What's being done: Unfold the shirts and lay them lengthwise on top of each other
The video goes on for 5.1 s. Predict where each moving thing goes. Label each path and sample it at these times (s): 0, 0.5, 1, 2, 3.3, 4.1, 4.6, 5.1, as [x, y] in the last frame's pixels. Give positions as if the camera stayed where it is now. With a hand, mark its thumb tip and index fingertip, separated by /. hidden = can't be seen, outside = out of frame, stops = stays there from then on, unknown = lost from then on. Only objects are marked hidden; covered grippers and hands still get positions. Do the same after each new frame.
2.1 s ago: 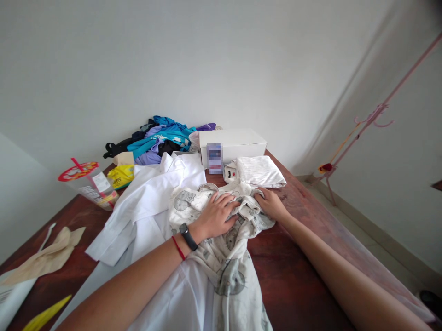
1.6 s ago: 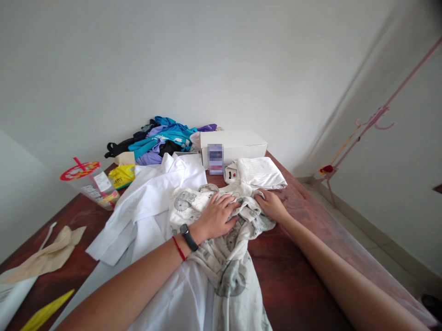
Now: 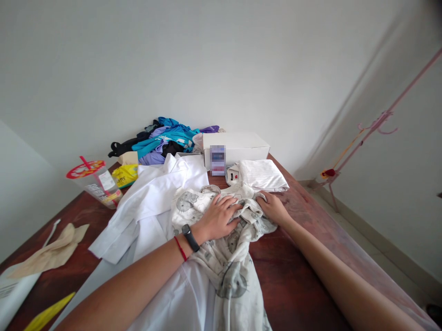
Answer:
cream shirt with grey print: [231, 251] [231, 251] [231, 251] [231, 251] [240, 258] [239, 259] stops
right hand: [258, 198]/[257, 202] [258, 198]/[256, 202] [258, 197]/[257, 203] [257, 202]/[253, 194] [255, 219]/[246, 225] [232, 229]/[231, 236] stops

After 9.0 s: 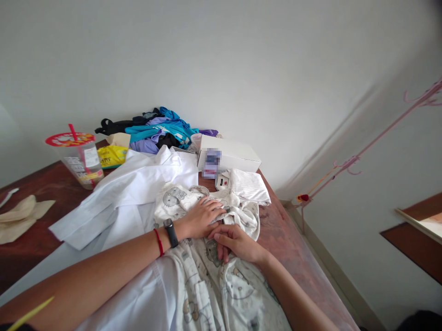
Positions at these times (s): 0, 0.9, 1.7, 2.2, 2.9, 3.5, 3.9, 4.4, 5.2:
cream shirt with grey print: [215, 265] [215, 265] [215, 265] [227, 278] [228, 292] [223, 293] [221, 291] [218, 286] [216, 288]
right hand: [213, 234]/[210, 241] [212, 236]/[210, 242] [217, 233]/[211, 240] [237, 211]/[232, 216] [255, 210]/[243, 206] [245, 210]/[239, 209] [229, 216]/[228, 219] stops

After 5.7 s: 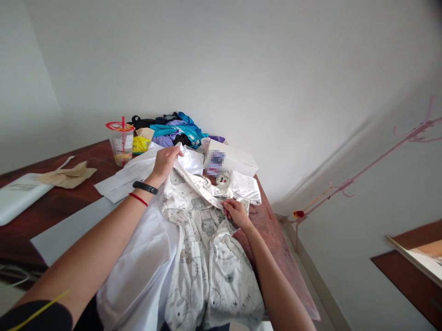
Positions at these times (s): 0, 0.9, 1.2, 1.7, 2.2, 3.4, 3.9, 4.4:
left hand: [179, 146]/[182, 157] [200, 185]/[193, 180] [202, 182]/[199, 175] [207, 209]/[215, 204] [208, 199]/[208, 202] unknown
right hand: [224, 203]/[222, 207] [225, 200]/[223, 204] [232, 198]/[230, 200] [226, 201]/[225, 202] [229, 198]/[227, 198] [241, 193]/[236, 194] [240, 192]/[236, 195] [238, 193]/[235, 196]

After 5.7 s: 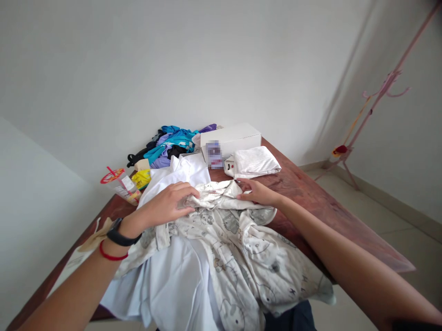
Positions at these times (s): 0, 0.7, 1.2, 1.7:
cream shirt with grey print: [231, 239] [230, 239] [229, 237] [218, 261]
left hand: [196, 207]/[198, 201] [199, 211]/[197, 188] [195, 192]/[185, 203] [197, 190]/[216, 198]
right hand: [237, 198]/[234, 181] [239, 193]/[246, 188] [238, 185]/[251, 185] [206, 213]/[215, 195]

